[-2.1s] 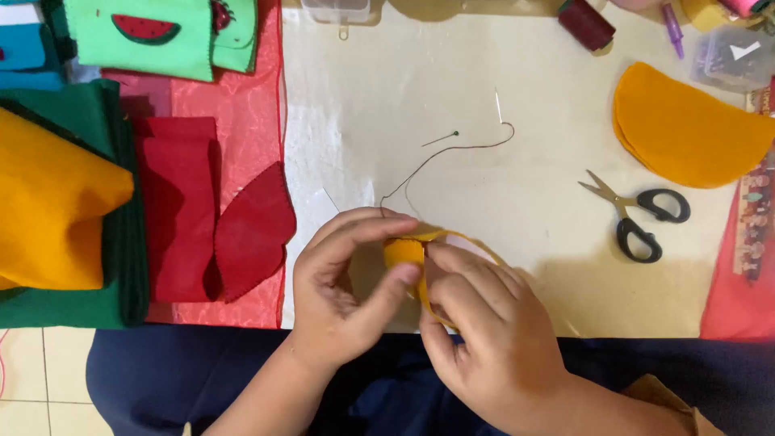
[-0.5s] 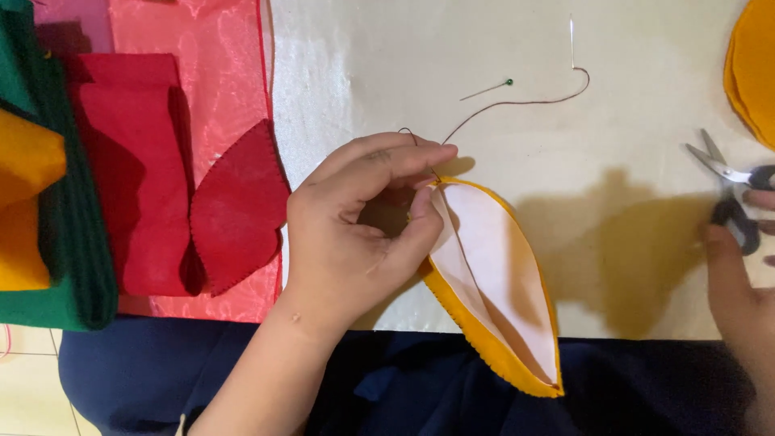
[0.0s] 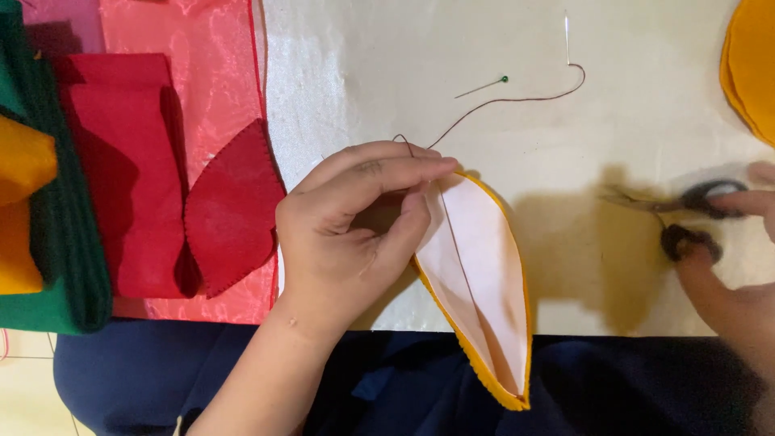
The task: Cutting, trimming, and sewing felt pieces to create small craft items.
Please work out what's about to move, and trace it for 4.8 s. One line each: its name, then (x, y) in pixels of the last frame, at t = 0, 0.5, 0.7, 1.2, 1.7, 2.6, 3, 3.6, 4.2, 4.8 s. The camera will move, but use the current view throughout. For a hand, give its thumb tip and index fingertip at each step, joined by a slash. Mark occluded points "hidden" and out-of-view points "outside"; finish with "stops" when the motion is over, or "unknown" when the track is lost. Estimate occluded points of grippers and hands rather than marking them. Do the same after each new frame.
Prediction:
stitched yellow felt pouch with white lining: (477, 286) (475, 284) (478, 286) (478, 287) (491, 285) (468, 289) (467, 300) (483, 314) (483, 401) (477, 394)
black-handled scissors: hidden (641, 211) (564, 205) (539, 196) (624, 184) (616, 192) stops
dark red thread with needle: (489, 102) (488, 101) (490, 100) (490, 102) (453, 133) stops
left hand: (420, 183)/(444, 169) (424, 185)/(447, 180) (425, 184)/(447, 179) (431, 185)/(449, 182) (425, 188)/(429, 154) (449, 254)/(453, 231) (453, 279)/(464, 248) (461, 303)/(458, 265) (453, 291)/(456, 269) (457, 297)/(457, 278)

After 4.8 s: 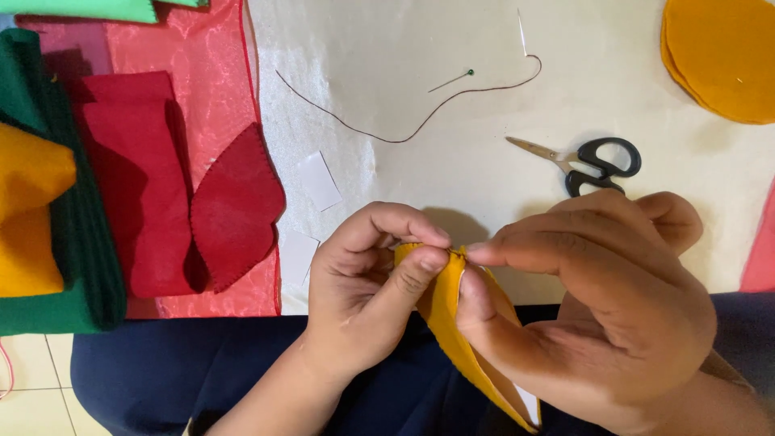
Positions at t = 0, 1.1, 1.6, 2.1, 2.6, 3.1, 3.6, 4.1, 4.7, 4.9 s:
stitched yellow felt pouch with white lining: (460, 334) (474, 297) (472, 292) (460, 268) (450, 243) (462, 240) (481, 259) outside outside outside
black-handled scissors: (573, 162) (573, 162) (573, 162) (573, 162) (573, 162) (573, 162) (573, 162) (569, 151) (578, 177) (653, 205)
left hand: (438, 255)/(437, 240) (426, 250)/(434, 229) (433, 253)/(439, 236) (395, 227)/(407, 217) (345, 186)/(347, 153) (409, 218)/(391, 164) (434, 241)/(427, 212) outside/(465, 430) outside outside
right hand: (464, 249)/(483, 257) (465, 333)/(478, 250) (453, 317)/(475, 251) (474, 274)/(497, 238) (505, 230)/(531, 198) (497, 231)/(501, 177) (549, 206)/(550, 185) (600, 188)/(632, 148) (599, 218)/(612, 190) (661, 244)/(691, 214)

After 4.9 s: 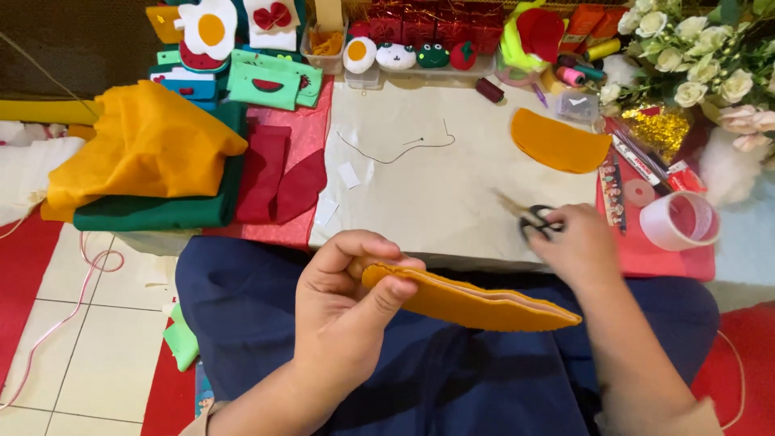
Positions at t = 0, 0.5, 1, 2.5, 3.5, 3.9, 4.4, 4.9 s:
stitched yellow felt pouch with white lining: (472, 303) (489, 363) (479, 383) (481, 379) (504, 425) (506, 424) (491, 400) (466, 390)
black-handled scissors: (528, 216) (563, 380) (553, 380) (624, 408) outside outside (604, 423) (525, 387)
left hand: (412, 281)/(393, 257) (435, 348)/(408, 314) (434, 379)/(408, 342) (424, 353)/(443, 375) (443, 366)/(456, 398) (436, 388)/(433, 375) (435, 368)/(427, 350) (427, 377)/(432, 354)
right hand: (532, 232)/(547, 218) (559, 405)/(619, 368) (560, 404)/(608, 376) (535, 407)/(602, 345) outside/(636, 390) outside/(638, 406) outside/(581, 373) (513, 404)/(575, 391)

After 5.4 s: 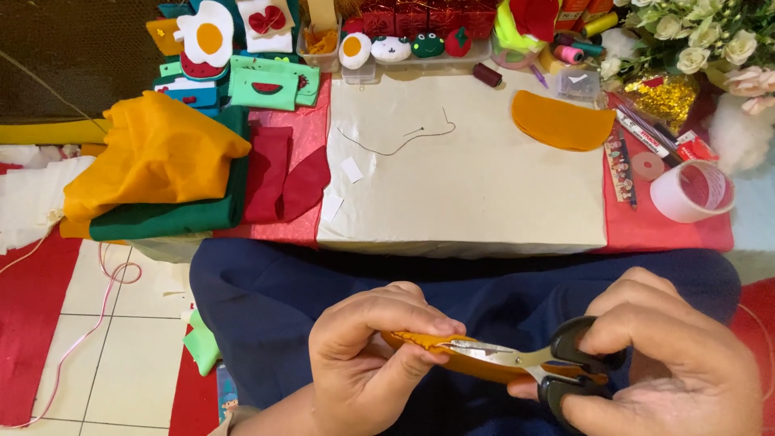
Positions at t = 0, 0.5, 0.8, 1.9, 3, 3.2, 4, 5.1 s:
stitched yellow felt pouch with white lining: (475, 362) (470, 361) (467, 356) (468, 353) (482, 311) (482, 306) (482, 316) (511, 286)
black-handled scissors: (538, 362) (536, 360) (534, 355) (529, 353) (665, 315) (694, 316) (692, 235) (563, 312)
left hand: (438, 349)/(444, 331) (440, 344)/(442, 329) (441, 343)/(443, 328) (445, 337)/(452, 324) (407, 289)/(403, 278) (415, 297)/(411, 288) (499, 254)/(514, 221) (461, 282)/(464, 271)
right hand: (535, 375)/(598, 361) (528, 374)/(594, 360) (521, 368)/(586, 359) (512, 368)/(582, 358) (558, 328)/(633, 271) (568, 325)/(644, 274) (612, 276)/(632, 204) (560, 305)/(623, 314)

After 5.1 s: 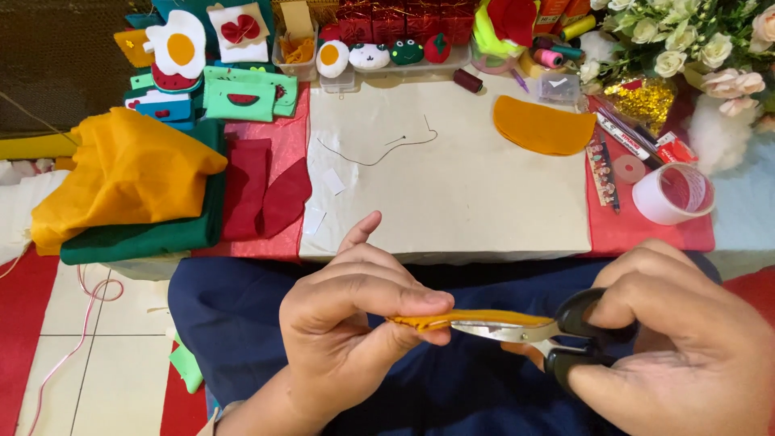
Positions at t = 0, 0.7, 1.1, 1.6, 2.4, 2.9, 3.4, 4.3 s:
stitched yellow felt pouch with white lining: (487, 322) (485, 318) (485, 318) (485, 316) (483, 311) (482, 309) (488, 298) (489, 300)
black-handled scissors: (545, 337) (544, 336) (540, 342) (539, 340) (534, 334) (533, 330) stops
left hand: (435, 319)/(438, 307) (432, 322)/(434, 311) (437, 323)/(436, 311) (439, 321)/(440, 308) (443, 322)/(439, 307) (445, 320)/(437, 308) (452, 321)/(445, 304) (455, 320)/(446, 308)
right hand: (542, 329)/(605, 339) (553, 333)/(605, 341) (543, 338)/(601, 341) (533, 334)/(597, 341) (538, 325)/(594, 339) (533, 318)/(584, 334) (550, 314)/(585, 331) (543, 316)/(585, 334)

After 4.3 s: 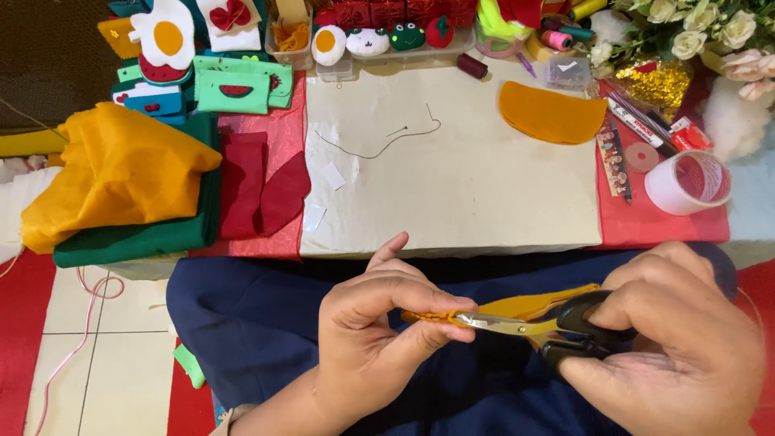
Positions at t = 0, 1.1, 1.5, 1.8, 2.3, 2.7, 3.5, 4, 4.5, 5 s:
stitched yellow felt pouch with white lining: (504, 309) (452, 294) (426, 297) (449, 286) (419, 234) (386, 211) stops
black-handled scissors: (545, 329) (559, 342) (553, 339) (586, 198) (497, 182) (445, 198) (423, 198) stops
left hand: (467, 331)/(457, 317) (452, 298)/(449, 291) (457, 294)/(450, 294) (437, 265)/(435, 250) (379, 185)/(384, 182) (375, 199)/(379, 199) (368, 202)/(372, 198) stops
right hand: (559, 320)/(606, 340) (470, 327)/(565, 277) (477, 308)/(563, 268) (515, 210)/(577, 166) (462, 223)/(485, 169) (461, 195)/(471, 204) (425, 184)/(433, 175) (436, 185)/(438, 171) (438, 182)/(441, 178) (436, 178)/(437, 173)

